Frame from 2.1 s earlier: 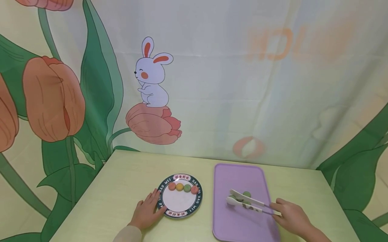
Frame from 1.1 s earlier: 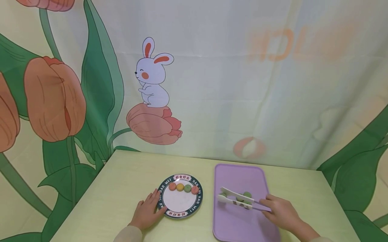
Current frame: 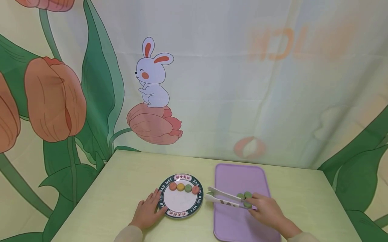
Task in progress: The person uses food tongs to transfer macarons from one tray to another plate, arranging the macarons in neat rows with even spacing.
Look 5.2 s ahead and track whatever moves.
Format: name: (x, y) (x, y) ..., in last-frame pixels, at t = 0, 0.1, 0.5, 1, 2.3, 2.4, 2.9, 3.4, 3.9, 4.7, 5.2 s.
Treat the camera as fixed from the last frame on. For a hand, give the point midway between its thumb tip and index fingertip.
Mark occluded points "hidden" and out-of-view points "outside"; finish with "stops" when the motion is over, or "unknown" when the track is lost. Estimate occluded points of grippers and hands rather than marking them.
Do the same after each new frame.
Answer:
white food tongs: (233, 200) (231, 200) (226, 200) (219, 200) (208, 200) (208, 200) (204, 200) (201, 199) (196, 199) (192, 198) (191, 198)
green macaron: (210, 194) (209, 195) (203, 195) (198, 195) (188, 196) (187, 196) (183, 194) (180, 194) (176, 194) (173, 194) (171, 194)
right hand: (237, 196) (235, 196) (231, 195) (225, 196) (215, 196) (214, 196) (209, 194) (207, 193) (203, 194) (198, 192) (197, 192)

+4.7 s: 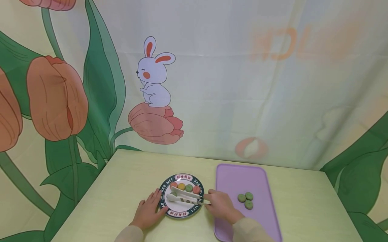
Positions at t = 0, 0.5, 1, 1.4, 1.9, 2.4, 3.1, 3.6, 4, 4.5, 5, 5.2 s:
white food tongs: (193, 198) (191, 198) (191, 198) (191, 199) (193, 200) (195, 201) (199, 204) (202, 204) (204, 205) (208, 206) (212, 207) (215, 207)
right hand: (199, 192) (198, 192) (197, 192) (198, 193) (200, 194) (204, 195) (207, 197) (209, 197) (211, 198) (216, 199) (220, 200) (223, 200)

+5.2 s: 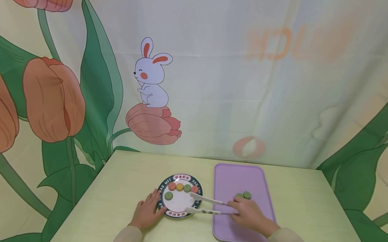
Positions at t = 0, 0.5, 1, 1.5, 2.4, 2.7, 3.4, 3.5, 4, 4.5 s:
white food tongs: (213, 206) (219, 206) (225, 206) (230, 204) (238, 204) (242, 203) (248, 203) (249, 203) (252, 203) (254, 203)
right hand: (221, 199) (226, 200) (231, 199) (236, 200) (244, 200) (247, 200) (252, 201) (252, 201) (255, 200) (256, 200)

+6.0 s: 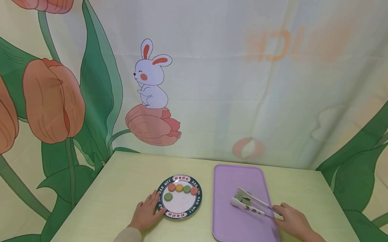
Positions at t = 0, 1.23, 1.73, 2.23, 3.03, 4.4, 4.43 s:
white food tongs: (258, 206) (259, 206) (260, 204) (258, 201) (251, 200) (234, 200) (234, 200)
green macaron: (239, 197) (241, 195) (240, 193) (238, 191) (229, 191) (213, 192) (213, 192)
right hand: (260, 204) (261, 204) (261, 201) (260, 199) (252, 198) (239, 197) (238, 197)

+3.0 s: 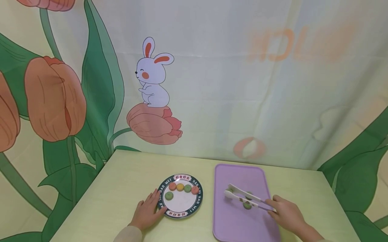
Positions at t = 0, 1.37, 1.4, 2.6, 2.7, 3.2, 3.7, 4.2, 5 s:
white food tongs: (252, 200) (235, 200) (235, 200) (222, 200) (221, 200) (215, 200) (212, 201) (208, 200) (203, 201)
green macaron: (230, 191) (214, 192) (214, 192) (201, 193) (200, 193) (194, 194) (191, 195) (187, 195) (182, 195)
right hand: (253, 198) (240, 197) (239, 197) (228, 196) (227, 197) (221, 196) (218, 196) (215, 196) (209, 194)

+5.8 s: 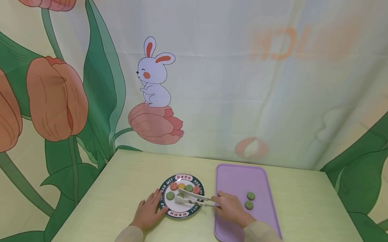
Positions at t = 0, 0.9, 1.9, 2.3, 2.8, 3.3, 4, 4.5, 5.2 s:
white food tongs: (201, 200) (199, 200) (201, 200) (203, 201) (206, 203) (209, 204) (215, 205) (221, 206) (230, 207)
right hand: (207, 194) (205, 194) (207, 193) (210, 194) (211, 195) (216, 197) (223, 198) (228, 200) (237, 202)

